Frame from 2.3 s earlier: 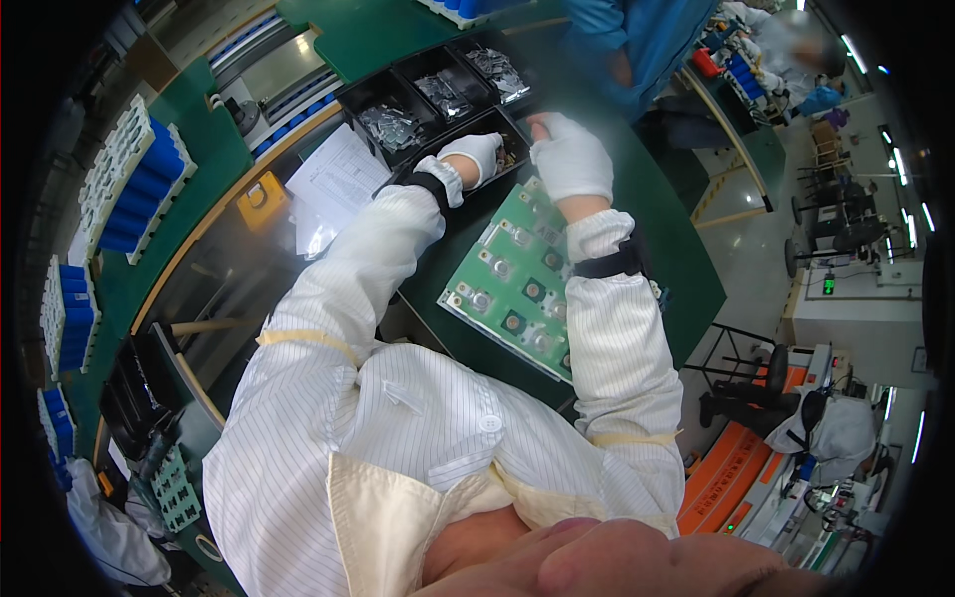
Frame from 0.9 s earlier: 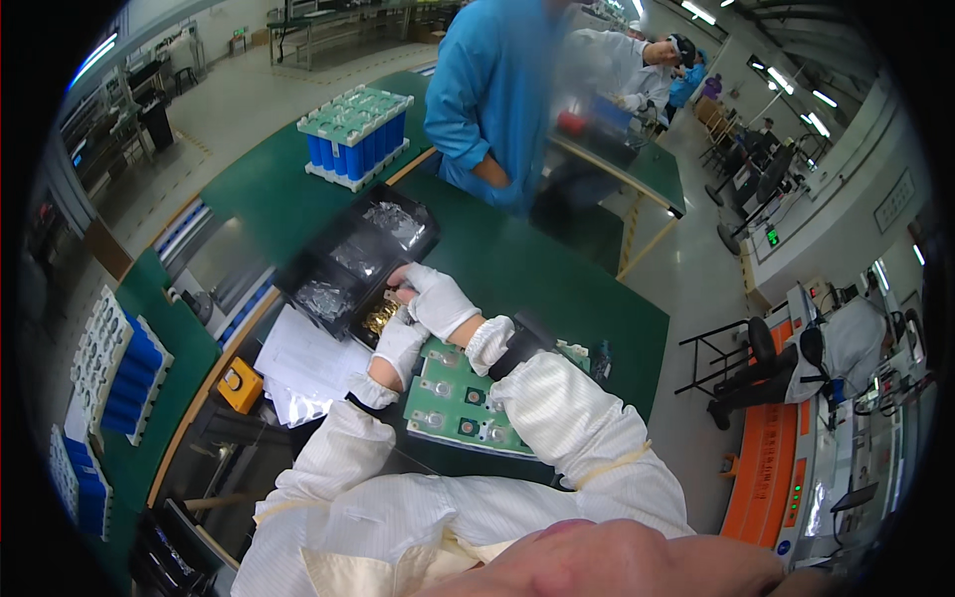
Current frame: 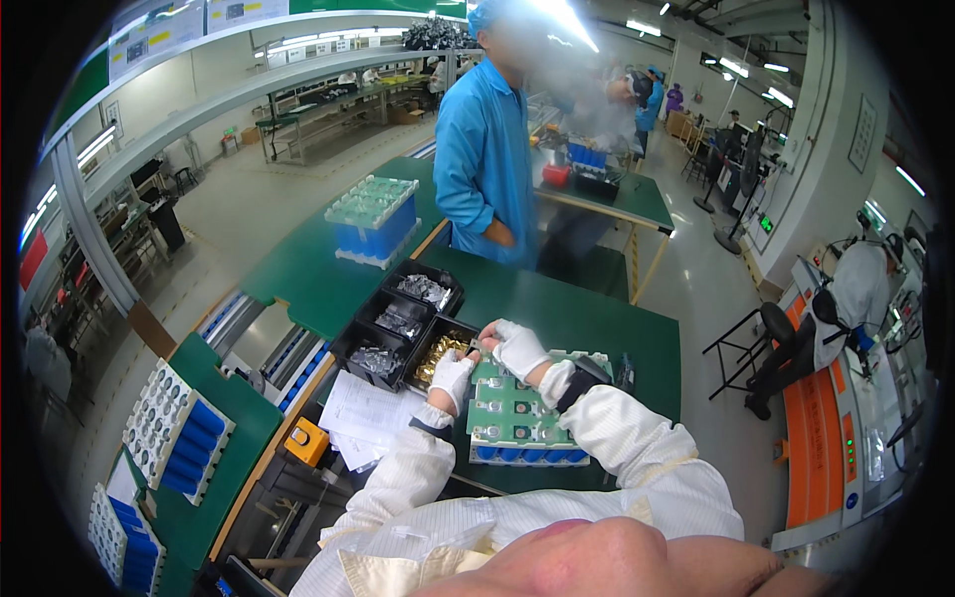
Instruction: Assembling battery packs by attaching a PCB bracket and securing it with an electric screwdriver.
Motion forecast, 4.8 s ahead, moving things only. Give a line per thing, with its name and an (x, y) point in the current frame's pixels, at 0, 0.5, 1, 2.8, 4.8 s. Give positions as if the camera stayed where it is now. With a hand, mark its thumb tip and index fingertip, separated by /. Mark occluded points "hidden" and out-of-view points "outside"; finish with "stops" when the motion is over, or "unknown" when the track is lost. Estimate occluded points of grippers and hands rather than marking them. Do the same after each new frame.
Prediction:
bunch of silver metal tabs: (472, 351) (436, 387) (436, 385) (433, 391) hidden
left hand: (478, 352)/(470, 360) (440, 383)/(444, 372) (435, 377)/(443, 370) (436, 394)/(437, 379) (422, 324)/(413, 306)
right hand: (483, 342)/(483, 338) (495, 340)/(496, 336) (489, 350)/(488, 347) (483, 378)/(476, 373) (484, 403)/(482, 397)

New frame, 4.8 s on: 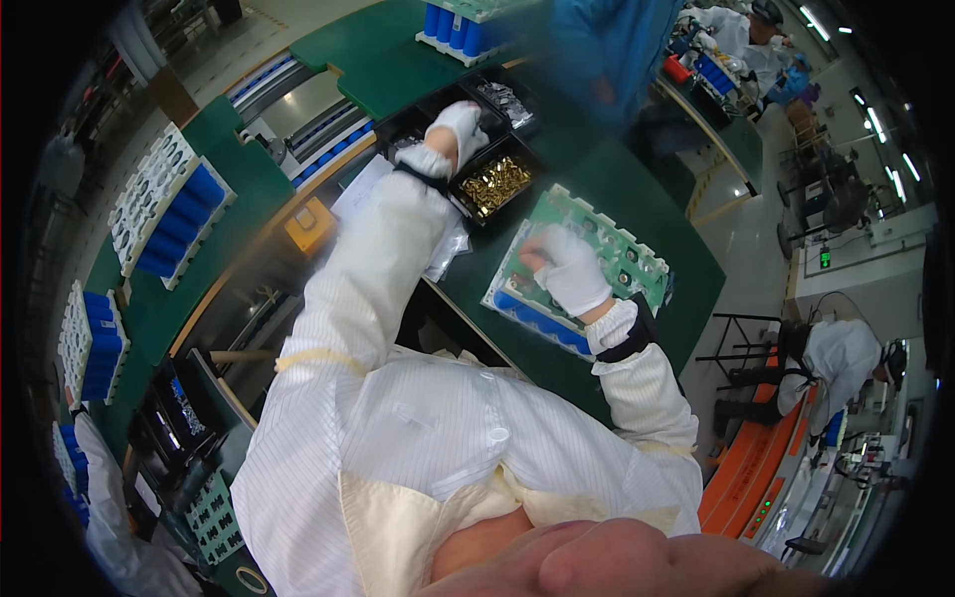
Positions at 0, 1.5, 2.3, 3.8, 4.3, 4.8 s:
left hand: (483, 141)/(480, 119) (511, 162)/(521, 174) (509, 171)/(510, 187) (502, 199)/(504, 205) (508, 197)/(519, 219) (511, 198)/(516, 213)
right hand: (528, 259)/(528, 251) (526, 176)/(527, 170) (517, 183)/(515, 177) (541, 189)/(556, 193) (530, 205)/(532, 194) (530, 210)/(533, 197)

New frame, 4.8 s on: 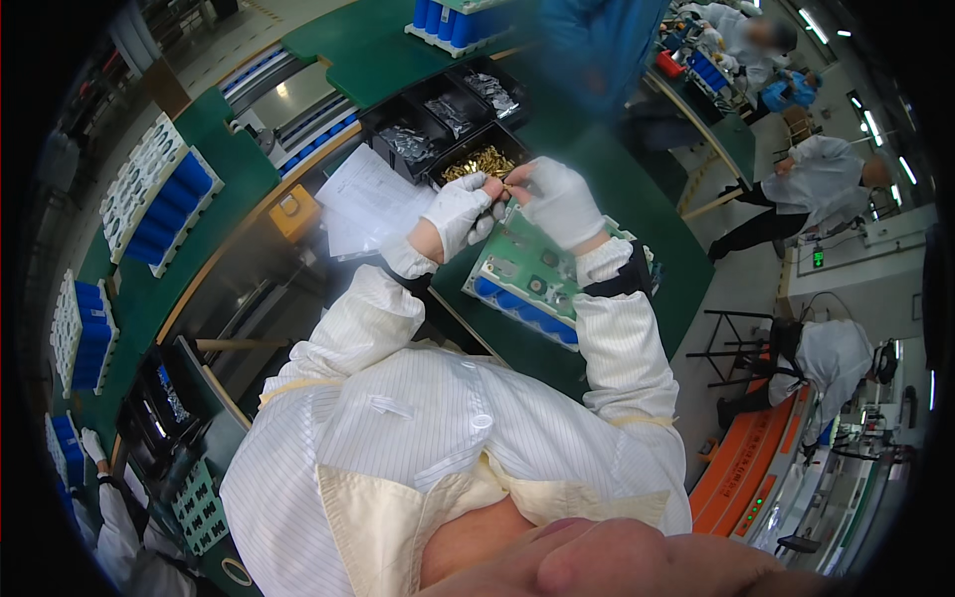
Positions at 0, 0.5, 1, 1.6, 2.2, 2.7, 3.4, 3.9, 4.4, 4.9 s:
handful of small metal parts: (495, 200) (492, 199) (494, 202) (495, 206) (483, 204) (478, 205) (479, 201) (481, 203) (463, 190) hidden
left hand: (497, 179)/(503, 194) (495, 182)/(501, 195) (499, 179)/(504, 196) (500, 180)/(505, 206) (491, 184)/(496, 198) (486, 185)/(488, 196) (483, 183)/(485, 195) (486, 183)/(490, 196) (468, 172)/(471, 178) (450, 198)/(458, 196)
right hand: (516, 191)/(518, 178) (516, 191)/(520, 178) (519, 188)/(519, 178) (521, 189)/(520, 178) (528, 205)/(530, 200) (524, 204)/(526, 203) (514, 206)/(524, 204) (494, 198)/(513, 193) (522, 203)/(522, 196) (509, 230)/(511, 229)

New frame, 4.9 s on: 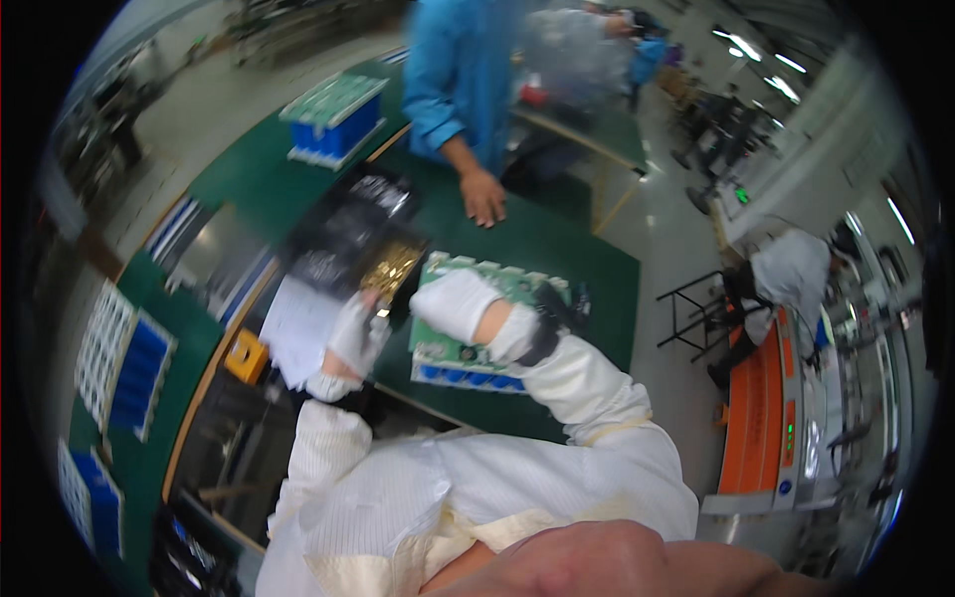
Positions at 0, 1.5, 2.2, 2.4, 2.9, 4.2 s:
dark teal electric screwdriver: (582, 301) hidden hidden hidden (583, 287) (493, 155)
left hand: (371, 300)/(378, 296) (382, 306)/(385, 300) (389, 311)/(390, 307) (387, 288)/(386, 285) (408, 268)/(406, 265) (433, 280)/(443, 289)
right hand: (430, 310)/(432, 308) (434, 312)/(425, 305) (429, 334)/(431, 328) (419, 340)/(446, 337) (578, 277)/(585, 276) (490, 148)/(504, 133)

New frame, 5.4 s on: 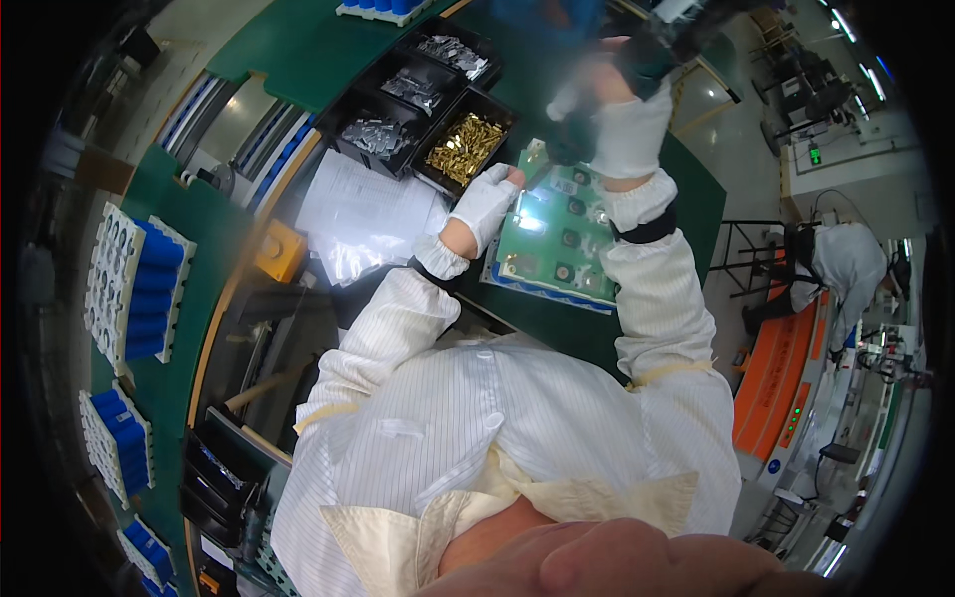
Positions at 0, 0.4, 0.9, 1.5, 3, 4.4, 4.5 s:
blue battery pack with green PCB top: (564, 231) (564, 231) (564, 231) (564, 231) (588, 238) (577, 239) (577, 239)
dark teal electric screwdriver: (619, 82) (607, 115) (598, 154) (762, 192) hidden (680, 266) (680, 266)
left hand: (524, 174)/(526, 180) (523, 173)/(528, 179) (524, 173)/(530, 173) (524, 249)/(505, 234) (500, 208)/(493, 201) stops
right hand: (594, 66)/(605, 44) (578, 103)/(582, 68) (566, 154)/(572, 101) (772, 194)/(753, 167) (678, 214)/(702, 190) (511, 183)/(509, 179) (510, 184)/(510, 181)

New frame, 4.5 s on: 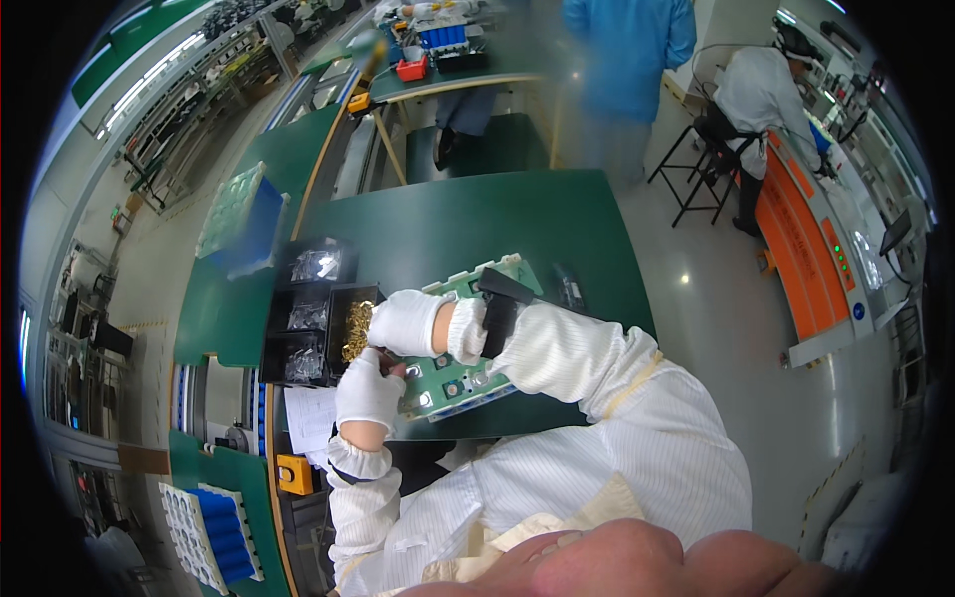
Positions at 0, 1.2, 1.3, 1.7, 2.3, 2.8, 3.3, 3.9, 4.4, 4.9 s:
blue battery pack with green PCB top: (464, 346) (458, 344) (458, 341) (460, 342) (475, 333) (482, 318) (468, 346) stops
left hand: (399, 368)/(385, 365) (411, 402)/(395, 399) (412, 401)/(396, 397) (410, 402)/(395, 396) (412, 395)/(398, 395) (410, 384)/(402, 381) (295, 360)/(288, 348) (315, 362)/(303, 355) (303, 367)/(299, 358) (303, 353)/(304, 352)
right hand: (392, 344)/(393, 341) (379, 321)/(384, 312) (380, 316)/(385, 309) (379, 319)/(384, 309) (580, 329)/(597, 304) (583, 305)/(589, 292) (393, 292)/(370, 269) (385, 336)/(366, 323) stops

